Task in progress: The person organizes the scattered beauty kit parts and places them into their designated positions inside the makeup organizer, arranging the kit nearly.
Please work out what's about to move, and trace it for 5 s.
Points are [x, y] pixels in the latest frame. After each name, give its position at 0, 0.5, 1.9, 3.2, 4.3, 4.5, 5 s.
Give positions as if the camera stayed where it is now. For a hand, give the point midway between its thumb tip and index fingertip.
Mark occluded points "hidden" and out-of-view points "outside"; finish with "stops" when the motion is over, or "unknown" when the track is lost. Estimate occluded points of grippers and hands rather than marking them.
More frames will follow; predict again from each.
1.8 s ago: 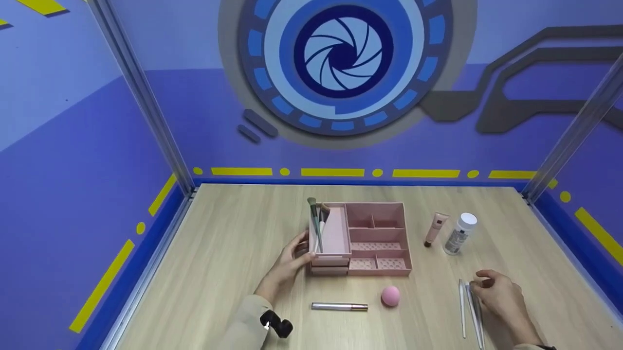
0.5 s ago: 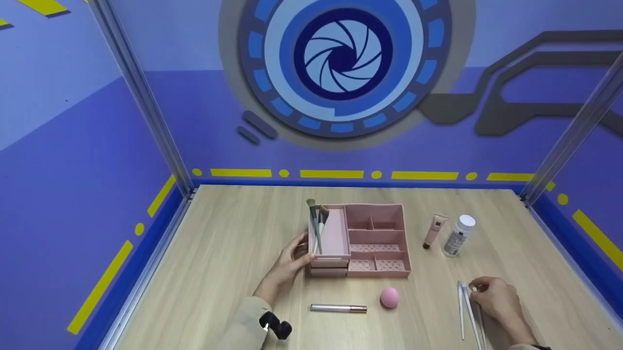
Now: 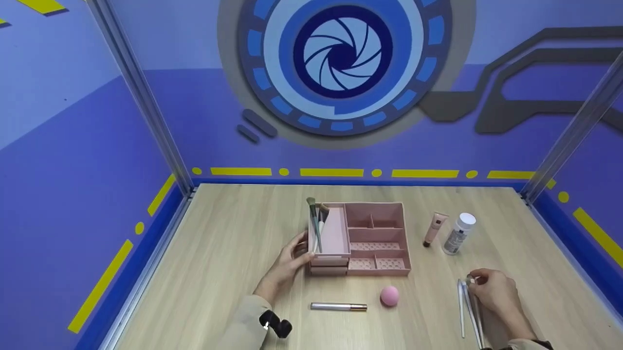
thin pale pink makeup brush: [477, 313] [467, 303] [419, 268] [385, 245] [360, 230] [356, 228] [346, 227]
right hand: [474, 283] [461, 273] [415, 238] [383, 217] [359, 204] [356, 203] [347, 202]

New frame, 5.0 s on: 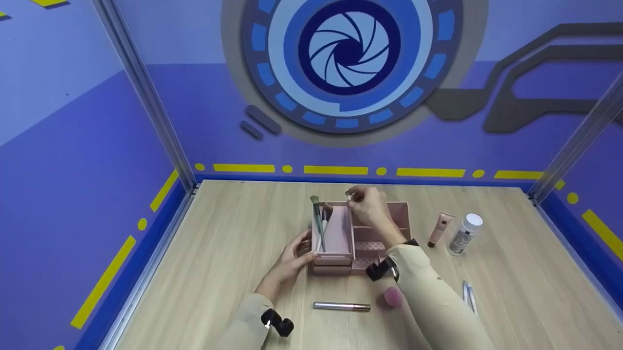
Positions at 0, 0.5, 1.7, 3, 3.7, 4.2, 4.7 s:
right hand: [352, 201] [349, 206] [355, 207] [378, 212] [392, 216] [406, 220] [420, 229]

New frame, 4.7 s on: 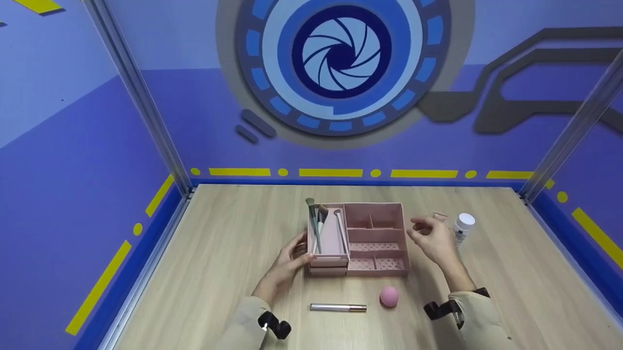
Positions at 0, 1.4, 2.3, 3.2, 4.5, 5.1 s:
right hand: [414, 229] [438, 255] [458, 272] [471, 280] [468, 289] [466, 290]

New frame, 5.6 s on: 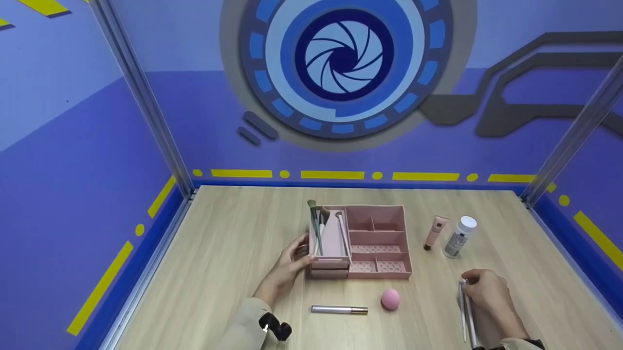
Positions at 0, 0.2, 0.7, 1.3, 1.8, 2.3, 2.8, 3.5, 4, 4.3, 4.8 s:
slim white makeup brush: [469, 314] [464, 310] [451, 299] [438, 284] [424, 271] [411, 259] [398, 247] [379, 229] [364, 222] [356, 221] [352, 221]
right hand: [467, 285] [461, 279] [449, 269] [437, 256] [423, 242] [410, 233] [397, 219] [379, 203] [365, 195] [358, 195] [353, 194]

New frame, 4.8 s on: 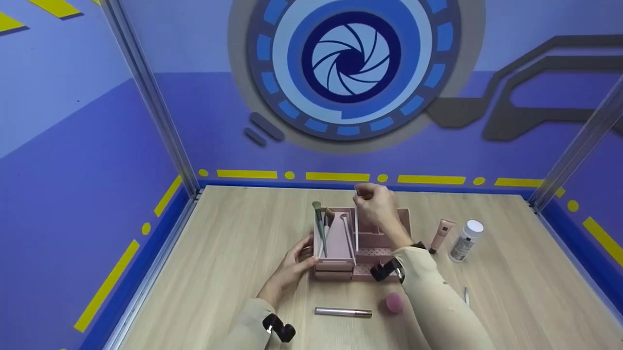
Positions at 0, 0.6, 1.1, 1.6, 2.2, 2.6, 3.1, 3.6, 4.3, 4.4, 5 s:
slim white makeup brush: [356, 224] [350, 226] [340, 235] stops
right hand: [358, 196] [350, 198] [348, 203] [354, 204] [364, 207] [372, 209] [381, 213] [395, 220] [412, 232] [415, 233] [426, 239]

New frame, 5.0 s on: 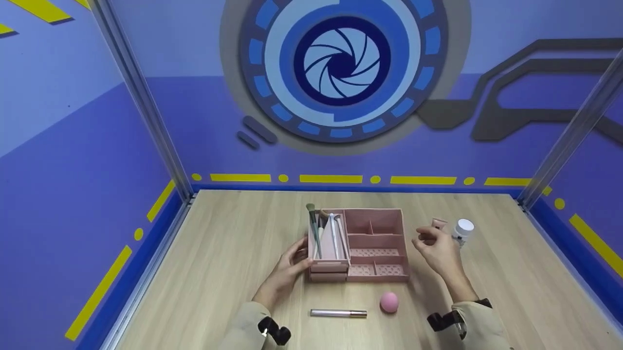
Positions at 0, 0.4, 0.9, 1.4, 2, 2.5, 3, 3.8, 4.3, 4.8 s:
right hand: [419, 239] [429, 246] [439, 254] [444, 261] [449, 267] [458, 275] [459, 282] [459, 291] [459, 285] [456, 277]

